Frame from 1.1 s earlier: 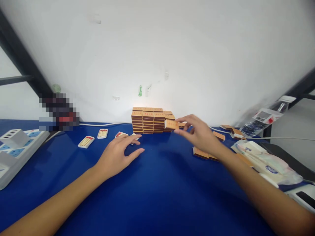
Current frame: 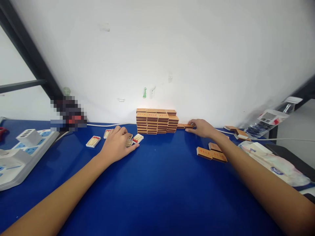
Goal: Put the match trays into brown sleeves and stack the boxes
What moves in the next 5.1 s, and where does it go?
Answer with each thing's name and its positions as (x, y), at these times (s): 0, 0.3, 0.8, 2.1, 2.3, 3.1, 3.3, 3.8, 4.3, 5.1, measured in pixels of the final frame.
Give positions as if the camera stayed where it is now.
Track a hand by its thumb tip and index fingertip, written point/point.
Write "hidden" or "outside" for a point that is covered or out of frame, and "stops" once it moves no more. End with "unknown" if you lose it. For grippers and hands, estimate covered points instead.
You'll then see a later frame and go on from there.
brown matchbox sleeve: (189, 127) (187, 127) (173, 158) (160, 170) (160, 170) (160, 170) (160, 170) (162, 166) (165, 175) (153, 151)
white tray of matches: (138, 138) (138, 138) (142, 142) (155, 155) (155, 155) (156, 155) (155, 156) (156, 154) (157, 155) (167, 147)
left hand: (138, 144)/(133, 136) (139, 143)/(135, 135) (142, 146)/(141, 140) (153, 159)/(154, 157) (152, 160)/(155, 156) (153, 160)/(155, 158) (152, 160)/(156, 157) (161, 183)/(153, 167) (174, 195)/(163, 169) (152, 157)/(152, 150)
right hand: (186, 129)/(188, 126) (185, 130)/(188, 126) (173, 164)/(171, 152) (162, 157)/(157, 158) (166, 158)/(156, 159) (166, 156)/(157, 157) (165, 156)/(156, 155) (159, 157)/(155, 148) (159, 160)/(156, 152) (169, 152)/(167, 145)

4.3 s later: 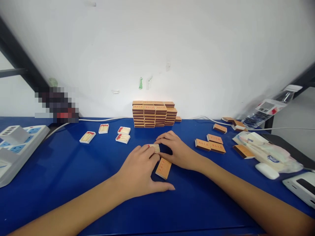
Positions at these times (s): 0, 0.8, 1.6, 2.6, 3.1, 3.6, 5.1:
brown matchbox sleeve: (163, 168) (151, 144) (152, 144) (152, 136) (153, 137) (158, 144) (171, 107)
white tray of matches: (155, 148) (165, 140) (165, 143) hidden hidden hidden hidden
left hand: (173, 187)/(161, 162) (149, 151)/(150, 144) (149, 151)/(150, 141) (150, 144)/(147, 134) (150, 146)/(147, 135) (149, 149)/(149, 148) (127, 144)/(120, 141)
right hand: (157, 153)/(153, 146) (168, 145)/(165, 138) (167, 149)/(164, 140) (172, 138)/(164, 127) (168, 139)/(157, 136) (162, 152)/(157, 141) (174, 110)/(175, 106)

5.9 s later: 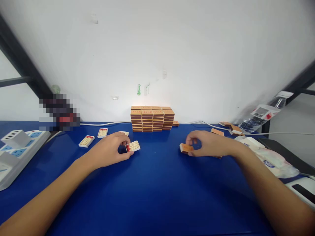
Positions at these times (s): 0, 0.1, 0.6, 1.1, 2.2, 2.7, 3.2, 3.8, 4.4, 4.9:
brown matchbox sleeve: (187, 149) (173, 154) (160, 165) (156, 156) (150, 149) (149, 148) (149, 150) (148, 146) (147, 142) (150, 146)
white tray of matches: (133, 147) (136, 146) (154, 154) (167, 147) (164, 145) (163, 144) (163, 146) (159, 143) hidden hidden
left hand: (132, 152)/(128, 148) (135, 152)/(132, 147) (152, 160)/(152, 149) (154, 162)/(153, 155) (148, 155)/(147, 148) (147, 153)/(146, 146) (149, 157)/(149, 147) (149, 154)/(147, 143) (148, 149)/(144, 138) (150, 154)/(147, 140)
right hand: (189, 155)/(189, 149) (176, 160)/(176, 153) (159, 159)/(155, 151) (171, 152)/(166, 144) (167, 148)/(162, 143) (165, 149)/(162, 142) (165, 152)/(162, 145) (163, 148)/(166, 128) (163, 147)/(156, 138) (159, 153)/(157, 138)

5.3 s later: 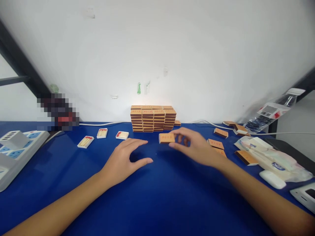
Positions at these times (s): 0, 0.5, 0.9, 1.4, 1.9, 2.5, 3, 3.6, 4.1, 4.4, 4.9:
brown matchbox sleeve: (167, 138) (178, 127) stops
brown matchbox sleeve: (177, 123) (177, 123) (178, 122) (182, 123) (195, 130) (167, 153) (168, 154) (165, 155) (156, 141) (154, 145) (153, 150)
white tray of matches: (122, 136) (122, 136) (122, 136) (122, 136) (122, 136) (149, 151) (152, 154) (153, 157) (147, 145) hidden hidden
left hand: (151, 160)/(149, 143) (135, 144)/(132, 140) (132, 142)/(131, 139) (128, 139)/(126, 138) (122, 139)/(122, 133) (145, 157)/(143, 149) (147, 161)/(146, 151) (150, 165)/(150, 153) (149, 152)/(145, 141) (150, 157)/(145, 142) (152, 165)/(149, 150)
right hand: (171, 143)/(171, 136) (178, 129)/(177, 125) (184, 124)/(176, 122) (184, 126)/(183, 123) (193, 133)/(193, 130) (164, 159)/(160, 149) (166, 162)/(161, 150) (163, 164)/(158, 148) (170, 157)/(164, 136) (167, 163)/(159, 140) (159, 172)/(158, 138)

